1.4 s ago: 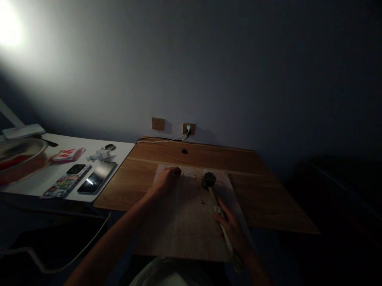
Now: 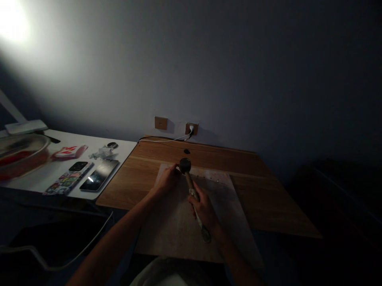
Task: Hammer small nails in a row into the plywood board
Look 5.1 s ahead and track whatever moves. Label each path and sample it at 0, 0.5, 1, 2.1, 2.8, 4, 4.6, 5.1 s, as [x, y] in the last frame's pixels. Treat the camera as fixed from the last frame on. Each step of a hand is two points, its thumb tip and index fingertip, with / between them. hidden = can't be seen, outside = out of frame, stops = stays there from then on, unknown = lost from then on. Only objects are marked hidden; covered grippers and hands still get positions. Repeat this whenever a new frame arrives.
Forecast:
rubber mallet with pale handle: [192, 190] [190, 192] [208, 196] [204, 208] [189, 191] [185, 192] [208, 205] [216, 216]
left hand: [177, 176]/[182, 168] [177, 174]/[181, 168] [180, 176]/[183, 169] [171, 174]/[176, 172] [171, 175]/[176, 173] [171, 175]/[175, 166] stops
right hand: [189, 197]/[189, 180] [187, 198]/[188, 182] [204, 200]/[204, 185] [202, 215]/[203, 199] [185, 196]/[185, 181] [180, 197]/[181, 181] [203, 206]/[201, 197] [214, 214]/[211, 214]

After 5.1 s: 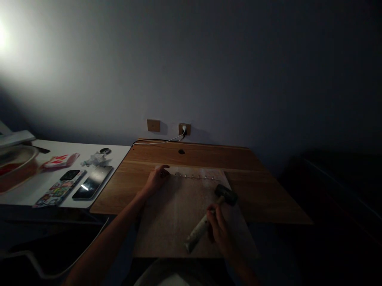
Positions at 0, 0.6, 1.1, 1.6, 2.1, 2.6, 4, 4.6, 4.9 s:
rubber mallet with pale handle: [213, 213] [210, 211] [205, 213] stops
square plywood board: [191, 207] [191, 207] [202, 207] [251, 201] [251, 201] [210, 207] [186, 210] stops
left hand: [167, 177]/[170, 168] [149, 207]/[153, 197] [168, 219]/[174, 203] [224, 222]/[228, 208] [230, 218]/[231, 209] [174, 211]/[178, 209] [167, 169]/[168, 169] [172, 175]/[171, 176] [171, 167]/[170, 170]
right hand: [208, 210]/[206, 211] [214, 219]/[209, 206] [251, 228]/[248, 217] [302, 219]/[299, 212] [308, 220]/[314, 217] [275, 228]/[269, 219] [213, 163]/[213, 167] [201, 167]/[204, 170] [215, 159]/[214, 166]

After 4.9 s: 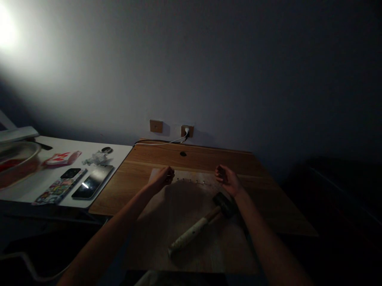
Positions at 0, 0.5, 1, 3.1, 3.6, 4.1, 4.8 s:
square plywood board: [187, 215] [187, 215] [187, 215] [187, 215] [187, 215] [187, 215] [150, 206]
bunch of small metal nails: [190, 181] [190, 181] [190, 181] [187, 183] [192, 192] [197, 201] [197, 201]
left hand: [173, 170]/[172, 173] [176, 171]/[175, 177] [176, 181]/[179, 181] [189, 176]/[190, 180] [201, 196]/[202, 200] [178, 205]/[181, 199] [114, 194]/[116, 194]
right hand: [219, 164]/[217, 171] [201, 181]/[202, 181] [199, 174]/[202, 180] [185, 180]/[178, 177] [223, 193]/[218, 188] [237, 219]/[233, 208] [193, 208]/[194, 195]

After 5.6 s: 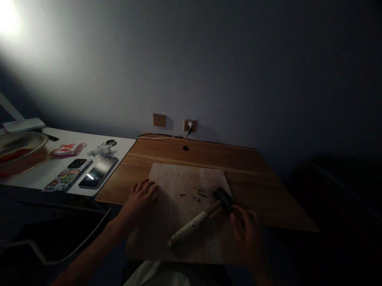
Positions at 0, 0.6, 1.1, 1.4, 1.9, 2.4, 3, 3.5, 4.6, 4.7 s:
rubber mallet with pale handle: [207, 213] [215, 218] [232, 207] [230, 205] [232, 207] [233, 206] [226, 199] [226, 199] [227, 202] [226, 202]
left hand: [155, 198]/[161, 192] [187, 203]/[189, 205] [202, 184]/[207, 183] [209, 178]/[214, 177] [207, 180]/[213, 178] [209, 179]/[215, 173] [210, 179]/[215, 172] [210, 179]/[215, 170] [197, 178]/[204, 178] [199, 176]/[205, 176]
right hand: [232, 214]/[230, 206] [208, 217]/[207, 218] [227, 206]/[234, 188] [224, 205]/[224, 200] [226, 206]/[226, 198] [226, 203]/[226, 200] [218, 196]/[219, 193] [218, 196]/[218, 192] [220, 198]/[221, 197] [220, 198]/[221, 196]

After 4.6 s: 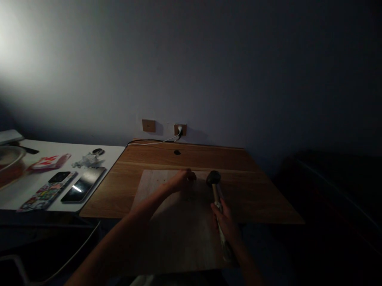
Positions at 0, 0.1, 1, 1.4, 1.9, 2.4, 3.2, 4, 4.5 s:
rubber mallet with pale handle: [218, 205] [218, 205] [212, 201] [207, 201] [220, 211] [219, 212] [218, 212] [202, 200] [203, 202]
left hand: [188, 183]/[195, 183] [190, 180]/[196, 180] [192, 182]/[198, 175] [193, 182]/[197, 173] [188, 194]/[193, 195] [183, 184]/[187, 187] [186, 182]/[192, 184] [187, 182]/[191, 176] [187, 182]/[189, 174]
right hand: [210, 202]/[212, 201] [211, 202]/[212, 200] [205, 201]/[205, 200] [199, 201]/[201, 196] [213, 210]/[213, 207] [213, 211]/[213, 208] [213, 211]/[212, 207] [195, 201]/[196, 198] [198, 203]/[198, 199]

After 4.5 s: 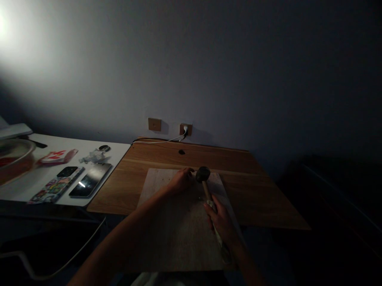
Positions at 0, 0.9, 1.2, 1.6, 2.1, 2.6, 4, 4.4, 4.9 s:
rubber mallet with pale handle: [209, 202] [218, 214] [218, 214] [218, 214] [218, 214] [204, 201] [199, 200] [212, 210] [214, 213]
left hand: [192, 182]/[194, 174] [183, 186]/[188, 186] [181, 181]/[188, 178] [182, 180]/[188, 180] [185, 181]/[189, 180] [184, 181]/[190, 175] [185, 181]/[188, 175] [188, 184]/[188, 180] [189, 189]/[193, 189]
right hand: [204, 203]/[204, 199] [213, 215]/[212, 209] [214, 214]/[211, 215] [213, 214]/[211, 212] [213, 214]/[211, 211] [199, 201]/[198, 199] [193, 200]/[195, 195] [206, 211]/[206, 209] [209, 214]/[208, 209]

